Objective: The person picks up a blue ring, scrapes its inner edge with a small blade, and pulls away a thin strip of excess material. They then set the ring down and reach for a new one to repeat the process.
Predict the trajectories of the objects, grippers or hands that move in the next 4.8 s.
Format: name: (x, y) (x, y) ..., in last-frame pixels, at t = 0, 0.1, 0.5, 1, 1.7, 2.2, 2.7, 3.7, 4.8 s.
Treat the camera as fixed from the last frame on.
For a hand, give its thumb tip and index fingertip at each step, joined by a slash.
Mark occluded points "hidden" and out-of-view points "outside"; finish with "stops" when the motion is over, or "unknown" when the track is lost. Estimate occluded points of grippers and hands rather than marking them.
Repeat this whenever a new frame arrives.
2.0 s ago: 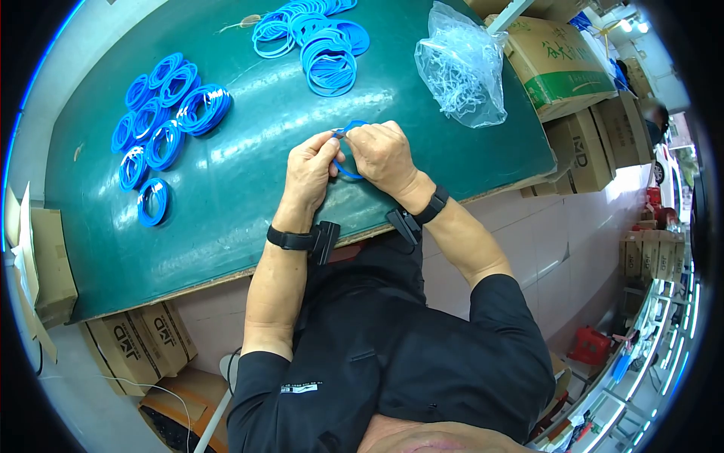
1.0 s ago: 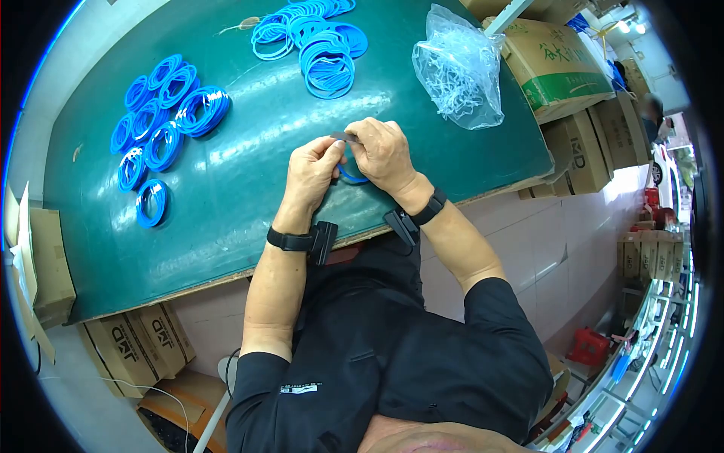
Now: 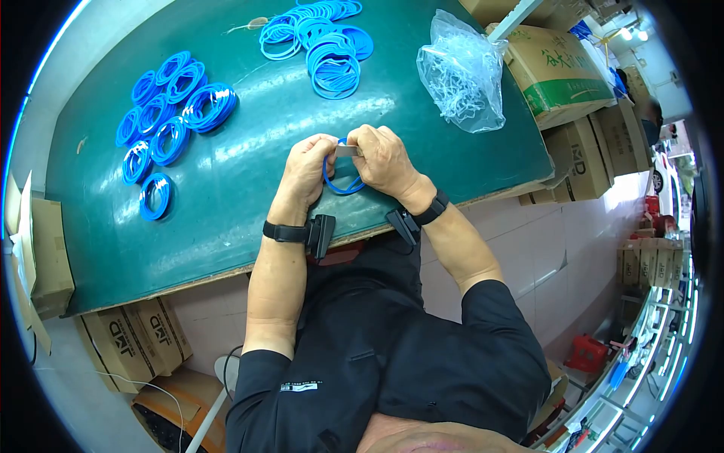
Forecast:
small metal blade: (347, 151) (346, 155) (354, 178) (401, 214) (498, 107) (471, 108) (413, 156) hidden hidden
blue ring: (344, 166) (343, 167) (336, 158) (308, 143) (302, 140) (305, 139) (197, 160) hidden hidden
thin translucent strip: hidden hidden (332, 168) (353, 186) (475, 116) hidden hidden hidden hidden
left hand: (333, 140)/(339, 146) (332, 140)/(338, 145) (317, 132)/(326, 141) (280, 126)/(291, 130) (273, 126)/(284, 130) (277, 125)/(286, 129) (167, 159)/(175, 162) (283, 63)/(262, 51) (290, 16)/(272, 19)
right hand: (356, 151)/(354, 144) (356, 154)/(353, 148) (361, 176)/(359, 170) (388, 215)/(394, 212) (483, 104)/(486, 107) (468, 108)/(472, 97) (404, 153)/(404, 145) (377, 89)/(374, 87) (337, 15)/(334, 17)

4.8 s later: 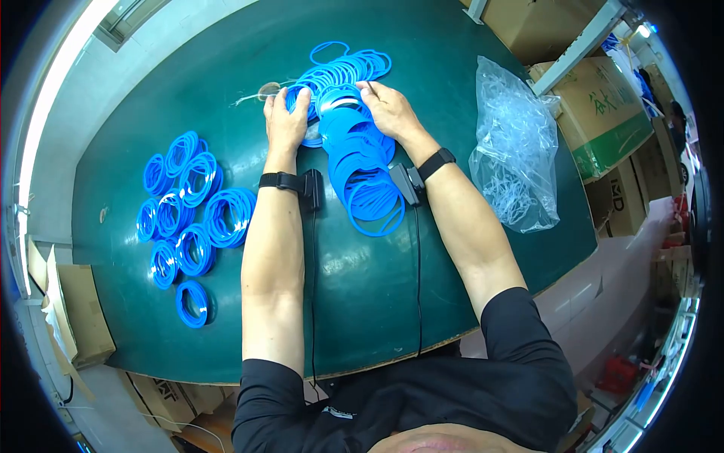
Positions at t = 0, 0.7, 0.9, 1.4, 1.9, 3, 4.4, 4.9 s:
blue ring: hidden hidden hidden hidden hidden (387, 274) (387, 290) (345, 323)
bunch of blue rings: (338, 75) (338, 76) (337, 79) (344, 82) (357, 116) (346, 124) stops
left hand: (305, 92)/(284, 91) (311, 79)/(295, 76) (314, 71)/(298, 71) (344, 75)/(326, 65) (356, 112)/(336, 95) (367, 271)/(354, 260) (360, 279)/(364, 278) unknown
right hand: (364, 90)/(360, 86) (373, 54)/(373, 53) (369, 58)/(367, 60) (366, 64)/(365, 62) (380, 97)/(376, 93) (408, 270)/(420, 262) (394, 260)/(412, 248) unknown

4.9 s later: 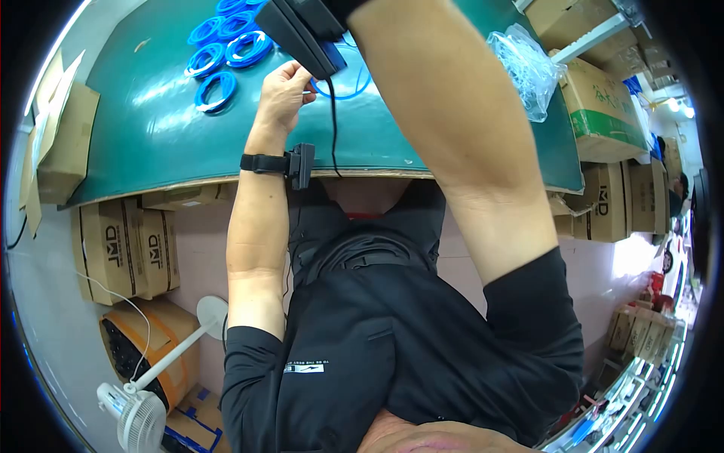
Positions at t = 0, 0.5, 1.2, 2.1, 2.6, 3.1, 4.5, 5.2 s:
small metal blade: hidden hidden (421, 71) (404, 81) (403, 81) (402, 82) stops
blue ring: (385, 88) (333, 88) (413, 85) (413, 92) (412, 92) (412, 93) (417, 96) (407, 101)

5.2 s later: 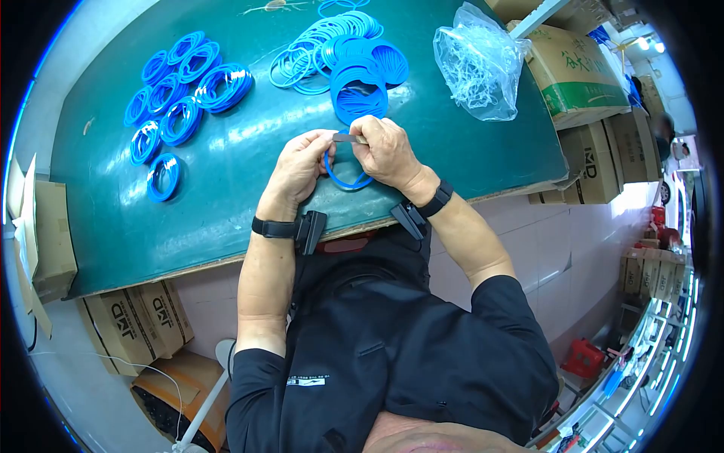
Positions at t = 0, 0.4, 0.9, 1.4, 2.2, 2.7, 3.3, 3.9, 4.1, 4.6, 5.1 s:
small metal blade: (345, 138) (341, 152) (398, 190) (454, 170) (485, 99) (475, 107) (404, 105) (398, 110) (398, 105) stops
blue ring: (350, 162) (335, 158) (303, 135) (297, 130) (308, 131) (162, 176) (165, 176) hidden hidden hidden hidden
blue ring: hidden hidden hidden hidden hidden hidden (361, 103) (361, 104) (361, 105) (361, 105) (374, 132)
thin translucent strip: hidden (325, 151) (352, 170) (412, 181) (478, 102) hidden hidden hidden hidden hidden hidden
left hand: (329, 135)/(339, 138) (315, 128)/(322, 135) (274, 119)/(283, 125) (266, 120)/(275, 125) (275, 120)/(283, 128) (144, 178)/(149, 179) (302, 109)/(291, 104) (338, 104)/(331, 103) (340, 107)/(334, 107) (340, 110)/(335, 111) (356, 127)/(358, 128)
right hand: (356, 140)/(357, 135) (354, 152)/(354, 147) (387, 190)/(394, 187) (439, 165)/(444, 165) (482, 101)/(490, 87) (468, 103)/(471, 98) (402, 110)/(405, 107) (386, 110)/(394, 111) (387, 108)/(395, 108) (387, 107)/(394, 105) (388, 110)/(395, 111)

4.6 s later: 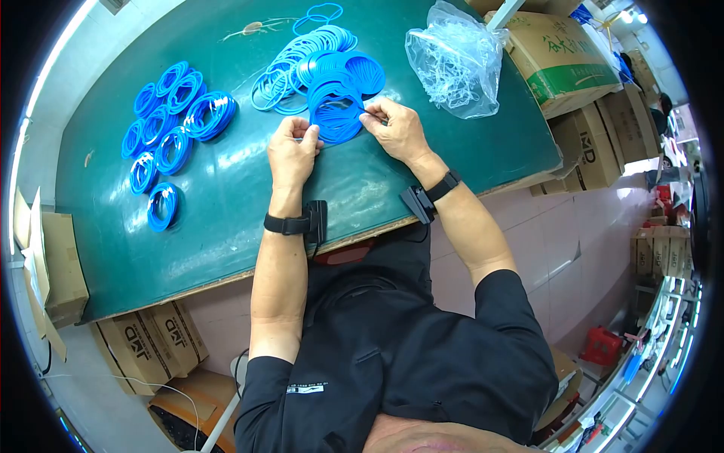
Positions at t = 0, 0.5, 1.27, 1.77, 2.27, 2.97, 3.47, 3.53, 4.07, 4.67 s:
small metal blade: (373, 116) (369, 113) (339, 125) (335, 133) (339, 134) (338, 135) (339, 134) (340, 134) (343, 135) (373, 171)
blue ring: (337, 120) (352, 145) (351, 151) (350, 150) (352, 150) (350, 153) (354, 153) (355, 153) (349, 153) (297, 134)
left hand: (317, 127)/(313, 129) (332, 143)/(335, 143) (334, 141)/(340, 134) (332, 139)/(340, 134) unknown
right hand: (363, 119)/(370, 115) (363, 122)/(370, 121) (348, 131)/(354, 130) (345, 139)/(350, 139) (348, 137)/(352, 138) (349, 137)/(351, 136) (348, 136)/(348, 131) (348, 137)/(348, 133) (351, 140)/(351, 134) (372, 174)/(374, 169)

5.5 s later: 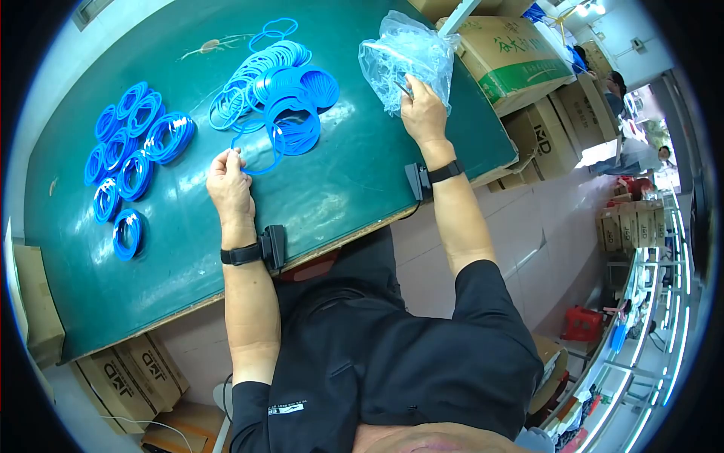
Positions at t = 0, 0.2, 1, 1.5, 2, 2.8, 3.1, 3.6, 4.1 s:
small metal blade: (404, 89) (410, 92) (371, 147) (359, 143) (320, 118) (307, 122) (284, 144) (286, 152) (285, 152)
blue ring: (257, 148) (259, 147) (119, 234) (125, 235) hidden hidden hidden hidden hidden
blue ring: hidden hidden hidden (294, 131) (293, 135) (296, 162) (301, 168) stops
left hand: (233, 151)/(237, 149) (235, 150)/(239, 148) (106, 240)/(109, 238) (211, 157)/(203, 151) (274, 136)/(262, 135) (277, 152)/(279, 153) stops
right hand: (408, 94)/(407, 77) (412, 95)/(413, 78) (359, 146)/(359, 144) (347, 142)/(349, 141) (308, 125)/(322, 124) (306, 133)/(315, 124) (297, 148)/(301, 145) (295, 154)/(299, 152) (295, 155)/(300, 155)

